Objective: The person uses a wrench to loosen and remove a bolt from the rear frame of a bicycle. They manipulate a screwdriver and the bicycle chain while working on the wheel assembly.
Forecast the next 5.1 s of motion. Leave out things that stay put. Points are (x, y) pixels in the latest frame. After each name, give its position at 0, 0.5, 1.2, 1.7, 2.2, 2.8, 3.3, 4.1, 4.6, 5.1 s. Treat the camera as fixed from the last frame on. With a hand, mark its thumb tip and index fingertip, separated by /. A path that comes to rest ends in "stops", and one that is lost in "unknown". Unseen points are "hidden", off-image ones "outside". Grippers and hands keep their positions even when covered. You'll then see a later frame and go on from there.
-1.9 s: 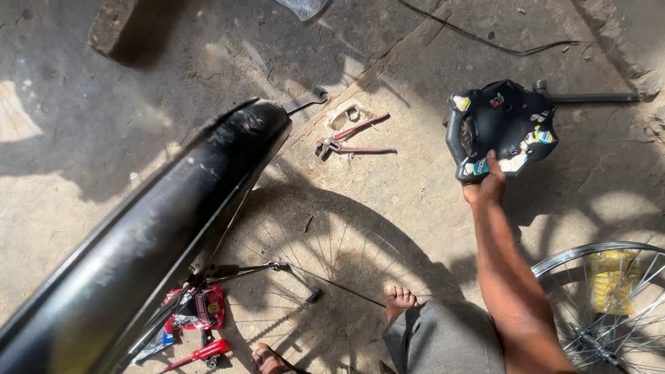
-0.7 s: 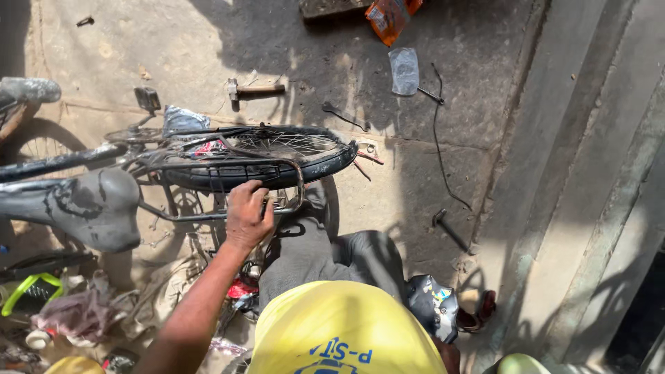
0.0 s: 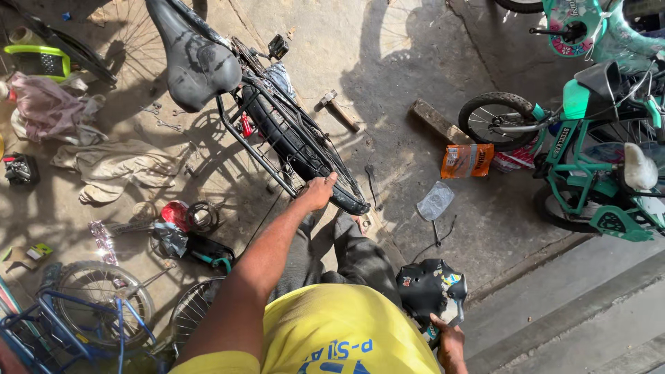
small black padded stool: (431, 293) (490, 330) (497, 205) (455, 106) (355, 106) (378, 156) (392, 154) stops
small silver open-end wrench: hidden hidden hidden hidden hidden hidden hidden (337, 180) (302, 160) (311, 175)
left hand: (336, 172)/(329, 195) (279, 267)/(266, 286) (316, 307)/(309, 318) (280, 294)/(273, 300) (218, 259)/(207, 274) unknown
right hand: (428, 308)/(431, 311) (497, 344)/(500, 342) (503, 236)/(508, 229) (471, 118)/(475, 108) (381, 98)/(382, 95) (363, 154)/(363, 155) (388, 170)/(389, 169) (335, 171)/(337, 178) (312, 162)/(307, 162) (317, 174)/(311, 176)

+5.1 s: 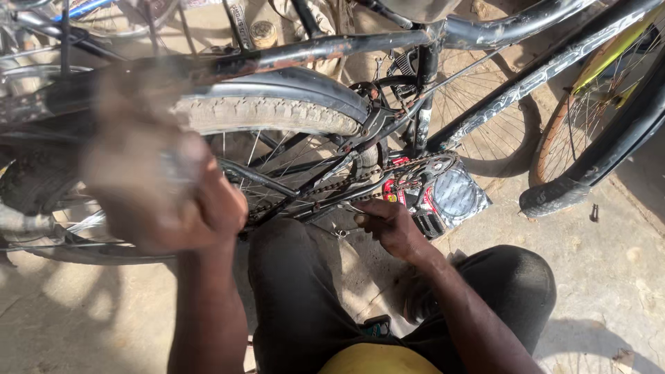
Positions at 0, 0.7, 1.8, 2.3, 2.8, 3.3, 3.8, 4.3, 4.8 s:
small silver open-end wrench: (355, 211) (351, 178) (361, 168) (383, 162) (353, 180) (344, 184) (360, 173) (455, 142) (458, 152)
left hand: (219, 120)/(211, 97) (340, 168)/(342, 171) (330, 153)/(341, 169) (327, 146)/(347, 160) (329, 153)/(344, 159) (326, 149)/(345, 167) (323, 149)/(336, 153) (335, 152)/(356, 158) (331, 153)/(345, 159)
right hand: (358, 220)/(352, 210) (351, 182)/(337, 190) (363, 155)/(357, 192) (392, 178)/(388, 176) (358, 189)/(347, 189) (349, 186)/(332, 189) (360, 179)/(357, 186) (449, 164)/(440, 160) (448, 170)/(440, 162)

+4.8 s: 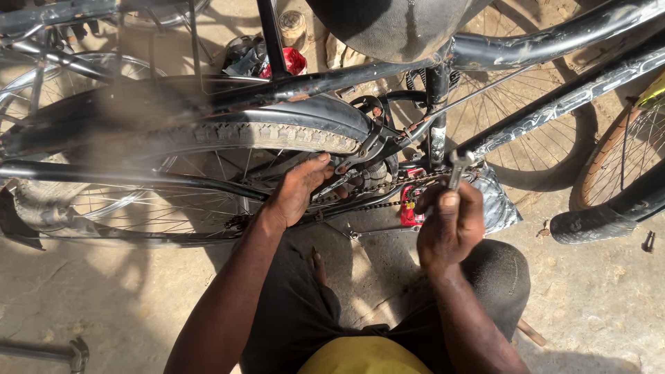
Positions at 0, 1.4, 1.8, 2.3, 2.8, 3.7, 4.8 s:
small silver open-end wrench: (455, 177) (363, 183) (348, 171) (339, 188) (337, 224) (328, 239) (435, 242)
black bicycle pedal with crank: (433, 239) (433, 239) (433, 239) (433, 239) (433, 239) (433, 239) (419, 246)
left hand: (323, 159)/(341, 165) (319, 155)/(338, 164) (315, 154)/(339, 165) (317, 154)/(336, 166) (315, 160)/(339, 170) (330, 170)/(323, 167) (329, 171)/(317, 177)
right hand: (441, 197)/(435, 185) (380, 184)/(379, 174) (358, 171)/(357, 160) (340, 196)/(332, 207) (338, 227)/(330, 241) (338, 252)/(329, 250) (429, 240)/(419, 244)

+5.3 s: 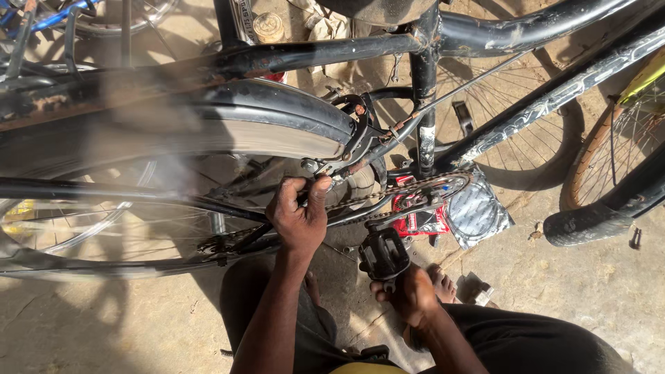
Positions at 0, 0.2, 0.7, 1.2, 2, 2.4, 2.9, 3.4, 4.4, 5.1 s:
small silver open-end wrench: (389, 287) (396, 279) (418, 259) (411, 258) (368, 263) (368, 275) (366, 278) (370, 219) hidden (344, 180)
black bicycle pedal with crank: (383, 253) (430, 231) (493, 210) stops
left hand: (327, 183)/(311, 187) (329, 182)/(313, 184) (328, 183)/(313, 185) (325, 182)/(314, 189) (330, 189)/(321, 190) (333, 188)/(323, 191) (331, 184)/(319, 188) (317, 166)/(320, 190) (317, 170)/(320, 195) (317, 162)/(321, 193)
right hand: (405, 258)/(381, 263) (438, 240)/(413, 241) (416, 257)/(398, 265) (405, 258)/(390, 266) (369, 277)/(366, 277) (370, 284)/(366, 278) (371, 282)/(367, 274) (378, 234)/(375, 222) (350, 192)/(355, 180) (341, 186)/(354, 179)

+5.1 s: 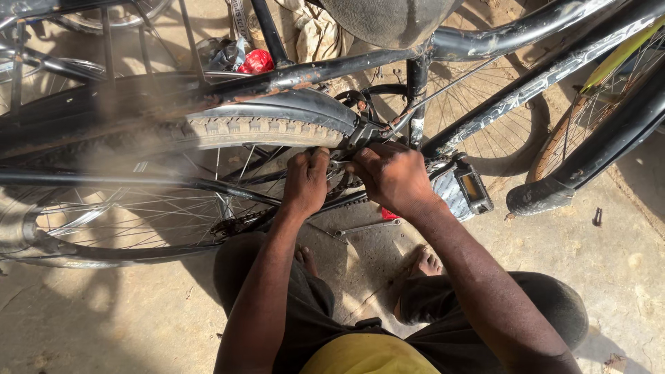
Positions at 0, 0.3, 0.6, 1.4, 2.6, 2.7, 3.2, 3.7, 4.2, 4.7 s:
small silver open-end wrench: (349, 163) (348, 165) (346, 167) (350, 160) (354, 260) stops
red screwdriver: hidden hidden hidden hidden hidden hidden (397, 213) (410, 236) (394, 229) (389, 223)
left hand: (322, 149)/(325, 178) (326, 148)/(329, 175) (320, 146)/(328, 168) (317, 146)/(320, 173) (338, 168)/(337, 178) (337, 165)/(338, 172) (338, 169)/(328, 165) (332, 176)/(328, 167) (333, 177)/(329, 165) (334, 183)/(330, 164)
right hand: (346, 168)/(358, 163) (349, 165)/(357, 163) (345, 171)/(356, 168) (357, 170)/(369, 178) (391, 169)/(392, 165) (385, 179)/(385, 175) (389, 232)/(391, 225) (428, 285)/(427, 245) (414, 277)/(413, 234) (408, 264)/(404, 224)

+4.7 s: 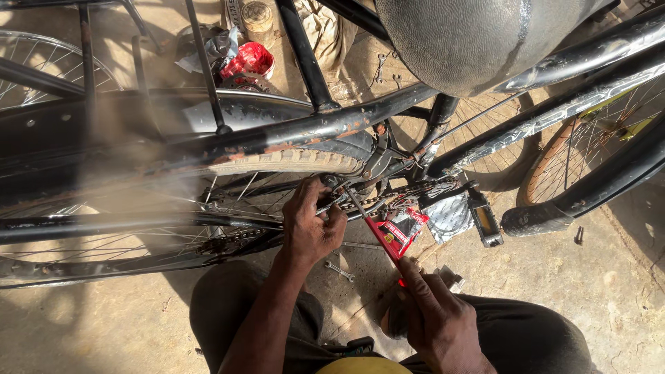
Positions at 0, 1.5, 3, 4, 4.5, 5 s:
small silver open-end wrench: (339, 271) (339, 271) (339, 271) (331, 266) (364, 253) (375, 246)
red screwdriver: (392, 255) (388, 252) (347, 319) stops
left hand: (332, 203)/(328, 184) (326, 174)/(340, 183) (319, 172)/(345, 185) (311, 167)/(337, 188) (341, 188)/(334, 193) (327, 190)/(320, 183)
right hand: (406, 294)/(406, 254) (395, 280)/(398, 250) (338, 270)/(335, 262) (331, 266)/(330, 265) (371, 256)/(356, 245) (368, 277)/(355, 269)

